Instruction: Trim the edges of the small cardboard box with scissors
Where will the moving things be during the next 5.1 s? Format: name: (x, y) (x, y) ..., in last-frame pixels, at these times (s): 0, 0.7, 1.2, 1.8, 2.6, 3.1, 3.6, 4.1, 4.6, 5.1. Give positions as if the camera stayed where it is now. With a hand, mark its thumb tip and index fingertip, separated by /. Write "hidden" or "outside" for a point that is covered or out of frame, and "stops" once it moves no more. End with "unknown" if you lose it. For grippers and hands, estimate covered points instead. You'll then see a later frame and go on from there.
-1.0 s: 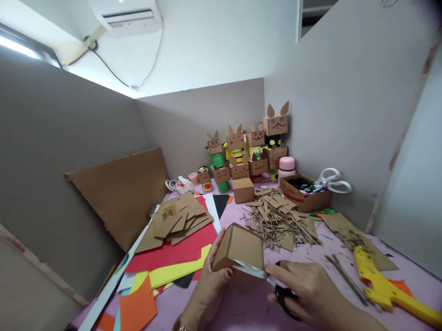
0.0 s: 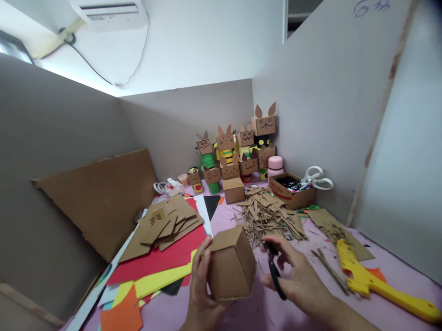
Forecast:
small brown cardboard box: (232, 264) (233, 270) (223, 267) (224, 265) (236, 266) (256, 276) (263, 267) (250, 262) (237, 269) (214, 258)
black-handled scissors: (273, 267) (265, 275) (270, 271) (267, 267) (271, 265) (285, 263) (293, 262) (276, 258) (270, 258) (284, 241)
left hand: (234, 286)/(208, 252) (238, 295)/(218, 237) (220, 274)/(205, 258) (225, 285)/(222, 270) (224, 282)/(221, 259) (251, 309)/(214, 256) (237, 283)/(244, 259) (225, 277)/(217, 249) (234, 291)/(217, 244) (206, 258)/(197, 239)
right hand: (260, 278)/(261, 245) (260, 291)/(253, 255) (260, 277)/(255, 246) (251, 269)/(255, 249) (255, 260)/(257, 245) (284, 265)/(254, 248) (292, 258)/(260, 242) (262, 249)/(249, 253) (257, 258)/(253, 246) (266, 241)/(267, 232)

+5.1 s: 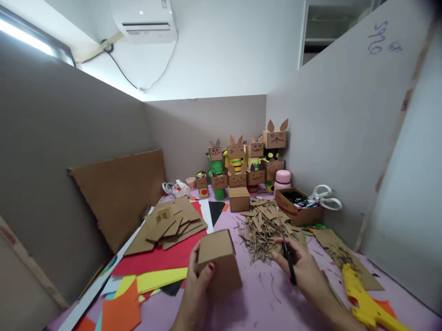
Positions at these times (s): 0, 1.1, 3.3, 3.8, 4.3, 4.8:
small brown cardboard box: (218, 263) (196, 280) hidden (238, 286) (234, 289) (223, 287)
black-handled scissors: (288, 257) (278, 265) (265, 266) (265, 269) (255, 289) (265, 284)
left hand: (211, 260)/(202, 242) (189, 286)/(170, 271) unknown
right hand: (270, 254)/(271, 245) (264, 267)/(263, 245) (255, 275)/(252, 257) (257, 276)/(252, 261) (250, 304)/(238, 272) (263, 308)/(252, 273)

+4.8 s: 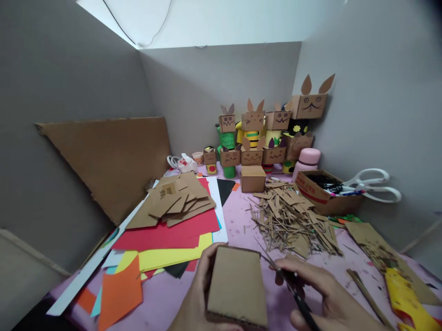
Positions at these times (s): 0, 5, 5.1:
small brown cardboard box: (237, 288) (251, 301) (247, 300)
left hand: outside/(227, 249) outside/(246, 268) outside/(244, 265)

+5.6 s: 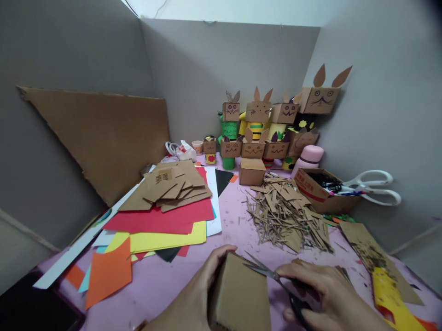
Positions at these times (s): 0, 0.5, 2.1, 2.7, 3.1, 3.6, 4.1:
small brown cardboard box: (240, 294) (241, 299) (251, 304) (236, 288) (238, 289) (239, 294) (238, 296)
black-handled scissors: (284, 289) (285, 292) (286, 294) (289, 277) (287, 287) stops
left hand: outside/(240, 257) outside/(243, 265) outside/(249, 269) outside/(235, 249) outside/(238, 253) outside/(239, 260) outside/(241, 264)
right hand: (293, 308)/(272, 282) (290, 305)/(273, 285) (302, 303)/(271, 278) (287, 291)/(272, 264) (292, 302)/(274, 273) (284, 301)/(284, 287) (287, 299)/(280, 283)

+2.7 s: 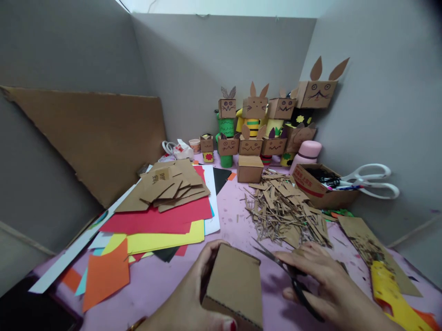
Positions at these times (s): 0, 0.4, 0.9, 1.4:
black-handled scissors: (288, 273) (286, 284) stops
left hand: outside/(233, 248) outside/(235, 252) outside/(236, 258) outside/(238, 262)
right hand: (286, 287)/(270, 261) (291, 298)/(272, 270) (283, 298)/(282, 284) (286, 296)/(278, 280)

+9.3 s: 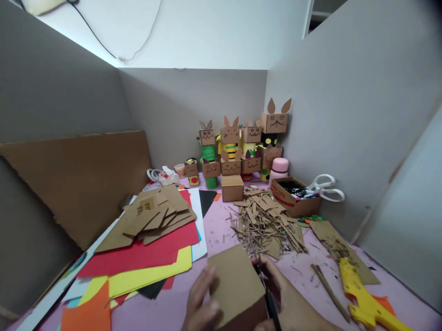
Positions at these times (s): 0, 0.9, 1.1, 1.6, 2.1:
small brown cardboard box: (237, 289) (207, 285) (232, 302) (240, 311) (241, 314)
black-handled scissors: (267, 293) (259, 294) (266, 294) (267, 302) (264, 303)
left hand: (206, 309)/(208, 290) (196, 280)/(192, 259) (213, 300)/(219, 275) outside/(218, 269) outside/(225, 282)
right hand: outside/(248, 267) (252, 315)/(241, 293) outside/(250, 268) outside/(248, 280) outside/(247, 288)

